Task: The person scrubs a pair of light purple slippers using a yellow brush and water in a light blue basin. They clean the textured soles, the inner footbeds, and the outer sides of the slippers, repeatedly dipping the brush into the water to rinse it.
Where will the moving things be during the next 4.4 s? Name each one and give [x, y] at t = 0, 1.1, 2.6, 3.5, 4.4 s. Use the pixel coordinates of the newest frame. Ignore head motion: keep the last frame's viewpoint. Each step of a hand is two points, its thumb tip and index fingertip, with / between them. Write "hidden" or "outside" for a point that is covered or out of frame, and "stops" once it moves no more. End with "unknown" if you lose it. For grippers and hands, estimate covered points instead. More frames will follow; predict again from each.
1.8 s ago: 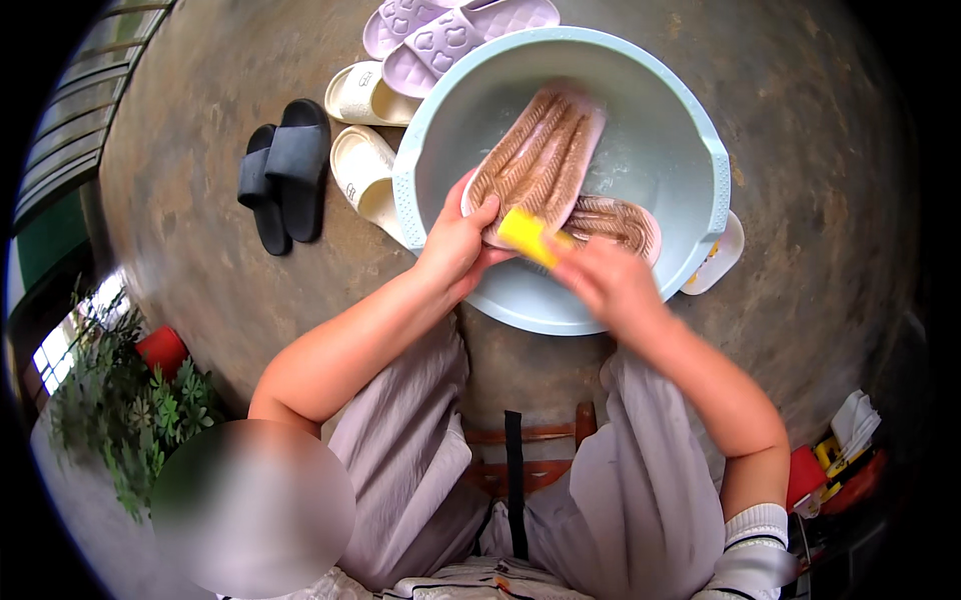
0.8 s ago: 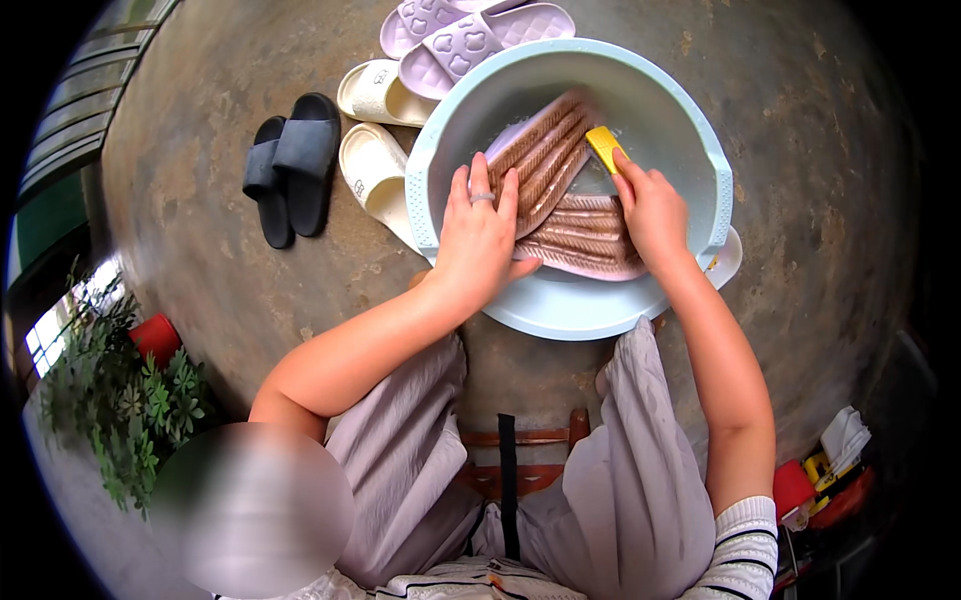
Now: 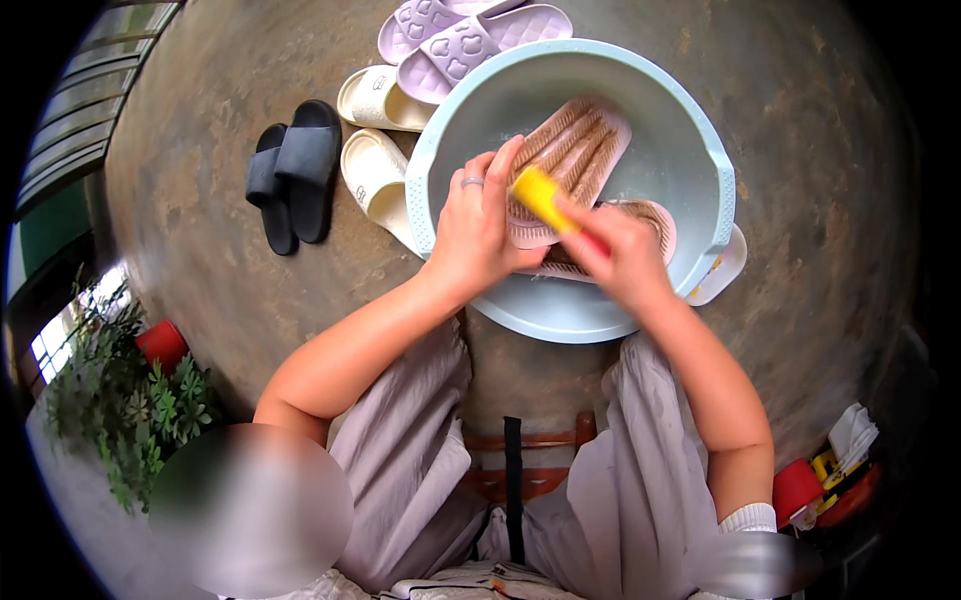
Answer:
light purple ribbed slipper: [568, 162] [566, 174] [550, 164] [568, 148] [823, 85]
light purple ribbed slipper: [623, 225] [623, 225] [623, 225] [623, 225] [591, 222]
yellow scrub brush with red handle: [556, 210] [556, 227] [678, 152] [634, 189] [838, 160]
left hand: [534, 248]/[512, 143] [535, 240]/[520, 143] [488, 204]/[497, 153] [523, 235]/[558, 193] [548, 226]/[555, 149]
right hand: [576, 238]/[569, 200] [581, 237]/[578, 205] [661, 178]/[674, 152] [594, 206]/[605, 166] [822, 132]/[822, 131]

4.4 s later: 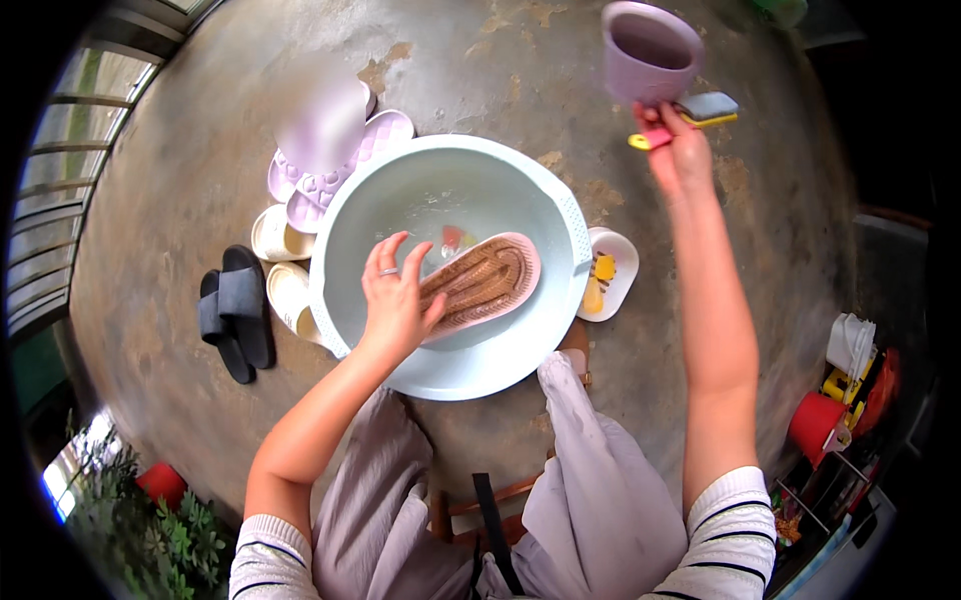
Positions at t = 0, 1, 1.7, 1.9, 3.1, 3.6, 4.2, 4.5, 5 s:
light purple ribbed slipper: [652, 57] [641, 154] stops
light purple ribbed slipper: [475, 285] [446, 251] [434, 269] [430, 251] [450, 276] [463, 288] [466, 281] [446, 263] [449, 260]
yellow scrub brush with red handle: [688, 120] [517, 215] [500, 220] [500, 206] [612, 291] [608, 294] [505, 288] [518, 277] [537, 260]
left hand: [441, 301]/[418, 238] [420, 277]/[393, 241] [415, 278]/[386, 230] [418, 284]/[403, 222] [430, 281]/[421, 243] [438, 286]/[436, 260] [487, 320]/[427, 271] [372, 254]/[420, 239] [424, 302]/[392, 214]
right hand: [662, 104]/[662, 103] [528, 236]/[531, 199] [515, 245]/[500, 216] [522, 240]/[501, 207] [624, 307]/[618, 291] [618, 311]/[613, 296] [504, 302]/[495, 279] [499, 294]/[488, 278] [531, 270]/[533, 253]

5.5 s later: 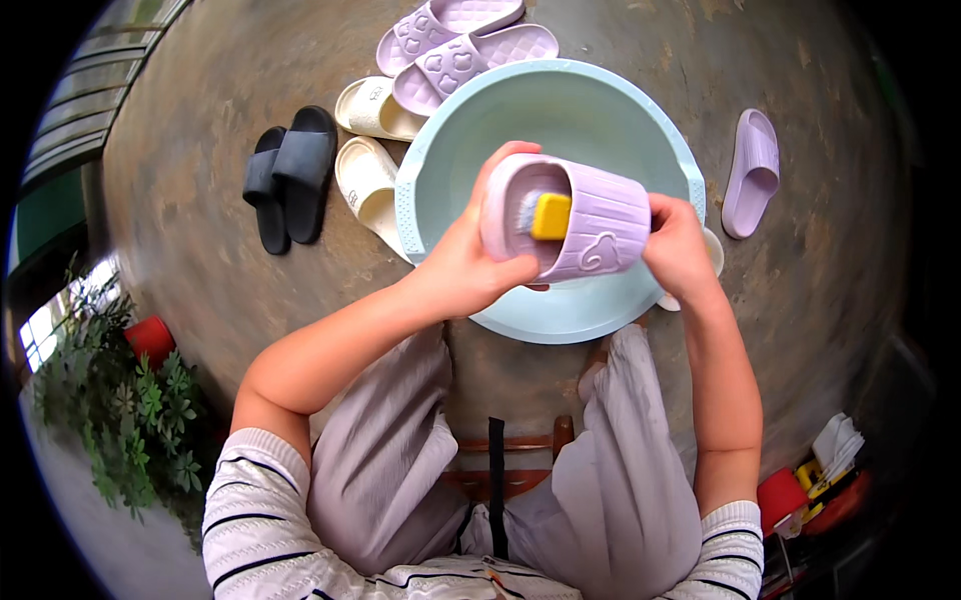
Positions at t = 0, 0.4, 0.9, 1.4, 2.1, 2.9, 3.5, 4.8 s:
light purple ribbed slipper: [571, 219] [525, 216] [515, 198] [516, 189] [529, 211] [521, 177] [580, 176] [586, 167]
yellow scrub brush with red handle: [553, 216] [630, 205] [626, 204] [616, 191] [518, 192] [555, 237] [605, 226] [595, 183]
left hand: [541, 274]/[534, 148] [498, 268]/[494, 145] [466, 207]/[480, 143] [450, 205]/[473, 143] [471, 226]/[484, 150] [502, 218]/[493, 189] [570, 255]/[551, 148] [593, 244]/[570, 149]
right hand: [622, 225]/[620, 208] [606, 216]/[606, 200] [601, 220]/[600, 203] [605, 203]/[606, 189] [596, 191]/[607, 187] [581, 283]/[570, 237] [619, 278]/[619, 240] [591, 209]/[600, 200]

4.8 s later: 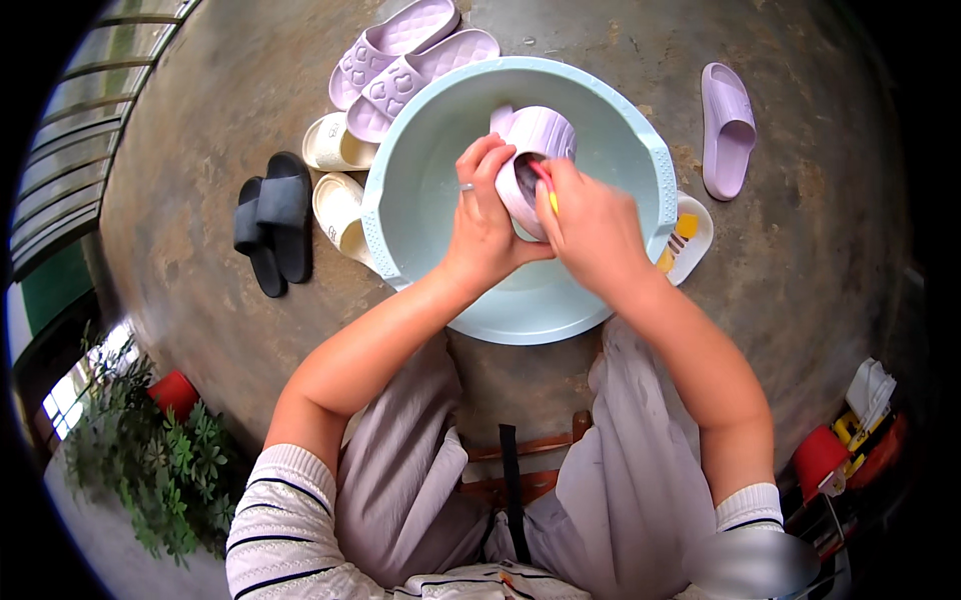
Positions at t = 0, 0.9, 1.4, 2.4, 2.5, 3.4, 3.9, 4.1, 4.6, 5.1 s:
light purple ribbed slipper: [533, 159] [515, 168] [523, 168] [528, 146] [535, 146] [511, 172] [505, 227] [506, 242] [527, 246] [495, 216]
yellow scrub brush with red handle: [541, 174] [531, 201] [536, 198] [574, 187] [578, 186] [609, 184] [595, 196] [563, 209] [540, 213] [600, 210]
left hand: [560, 235]/[508, 146] [533, 239]/[488, 156] [536, 241]/[498, 155] [559, 217]/[486, 91] [563, 218]/[497, 90] [473, 175]/[495, 127] [496, 210]/[506, 190] [496, 215]/[505, 201] [520, 226]/[527, 202] [480, 200]/[477, 183]
right hand: [542, 201]/[550, 190] [537, 224]/[539, 206] [542, 233]/[544, 211] [610, 237]/[593, 201] [610, 233]/[593, 199] [631, 206]/[630, 173] [613, 203]/[601, 185] [587, 206]/[583, 186] [568, 212]/[571, 191] [619, 205]/[621, 191]

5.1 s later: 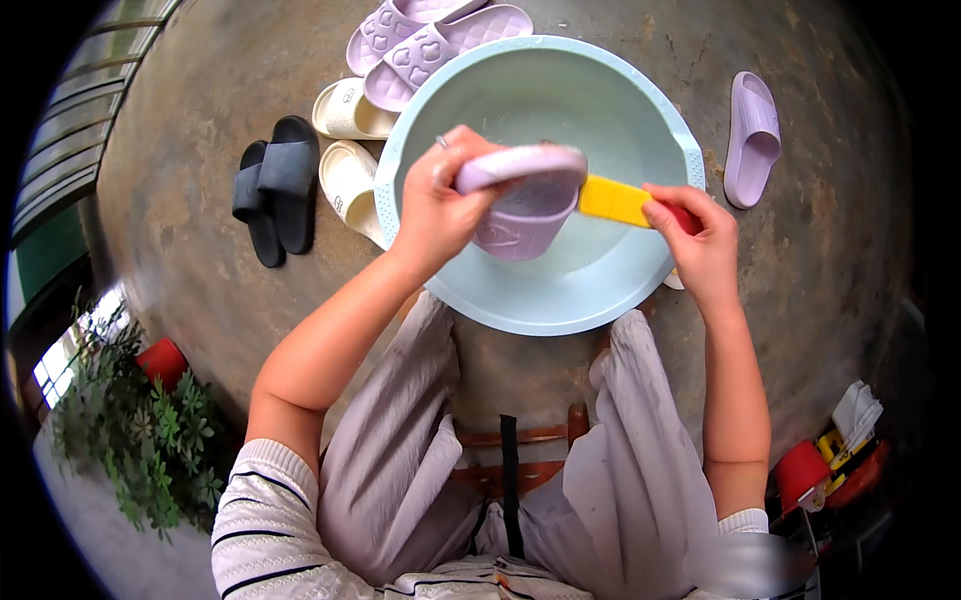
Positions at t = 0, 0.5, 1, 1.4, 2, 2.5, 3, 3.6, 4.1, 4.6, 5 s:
light purple ribbed slipper: [526, 199] [537, 212] [567, 206] [568, 222] [585, 228] [567, 222] [553, 227] [556, 200] [547, 203] [550, 190] [527, 221]
yellow scrub brush with red handle: [631, 206] [619, 205] [587, 224] [642, 201] [651, 196] [653, 203] [578, 214] [607, 190] [582, 205] [632, 164] [558, 217]
left hand: [510, 180]/[510, 162] [535, 201]/[545, 170] [559, 195]/[566, 169] [576, 210]/[580, 183] [593, 209]/[598, 183] [566, 210]/[565, 191] [551, 195]/[564, 175] [549, 178]/[565, 153] [540, 183]/[561, 159] [541, 175]/[544, 150] [498, 230]/[511, 197]
right hand: [652, 204]/[654, 189] [634, 204]/[631, 192] [625, 216]/[628, 201] [662, 205]/[665, 201] [669, 198]/[678, 191] [670, 215]/[668, 177] [601, 238]/[591, 188] [610, 225]/[618, 166] [601, 223]/[608, 168] [632, 194]/[646, 147] [567, 246]/[570, 195]

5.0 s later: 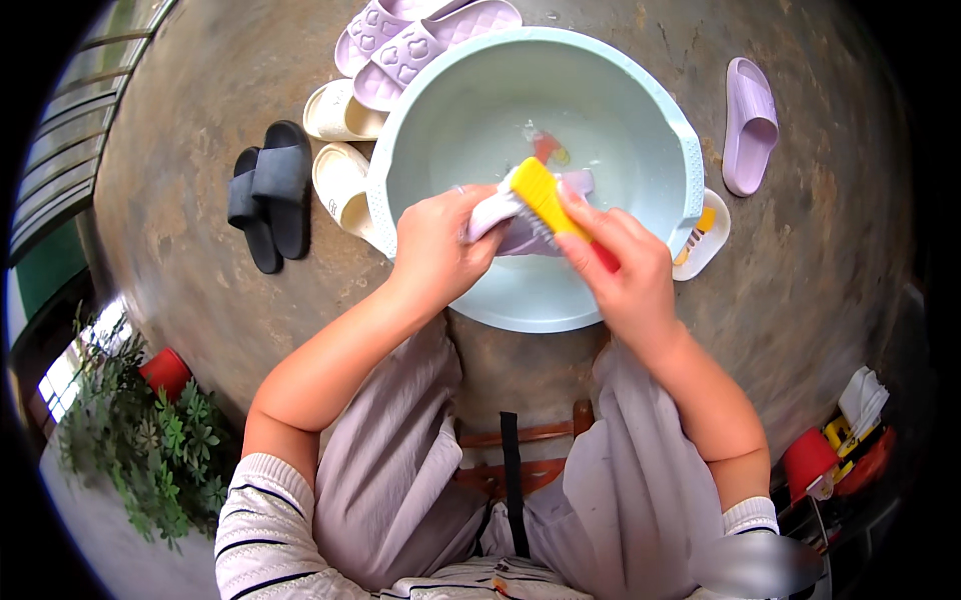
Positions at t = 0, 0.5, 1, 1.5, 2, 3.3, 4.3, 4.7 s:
light purple ribbed slipper: [524, 217] [515, 216] [519, 221] [518, 224] [514, 221] [557, 196] [497, 170] [515, 156]
yellow scrub brush with red handle: [556, 211] [540, 224] [558, 212] [587, 199] [545, 208] [591, 174] [588, 159] [517, 228]
left hand: [495, 228]/[507, 193] [477, 225]/[494, 189] [480, 229]/[504, 199] [479, 229]/[499, 198] [481, 223]/[490, 195] [543, 178]/[547, 148] [458, 197]/[465, 169] [450, 197]/[460, 180]
right hand: [566, 242]/[567, 189] [547, 252]/[547, 207] [566, 240]/[566, 196] [583, 212]/[587, 179] [554, 238]/[553, 196] [600, 209]/[605, 151] [588, 184]/[597, 140] [529, 256]/[521, 210]

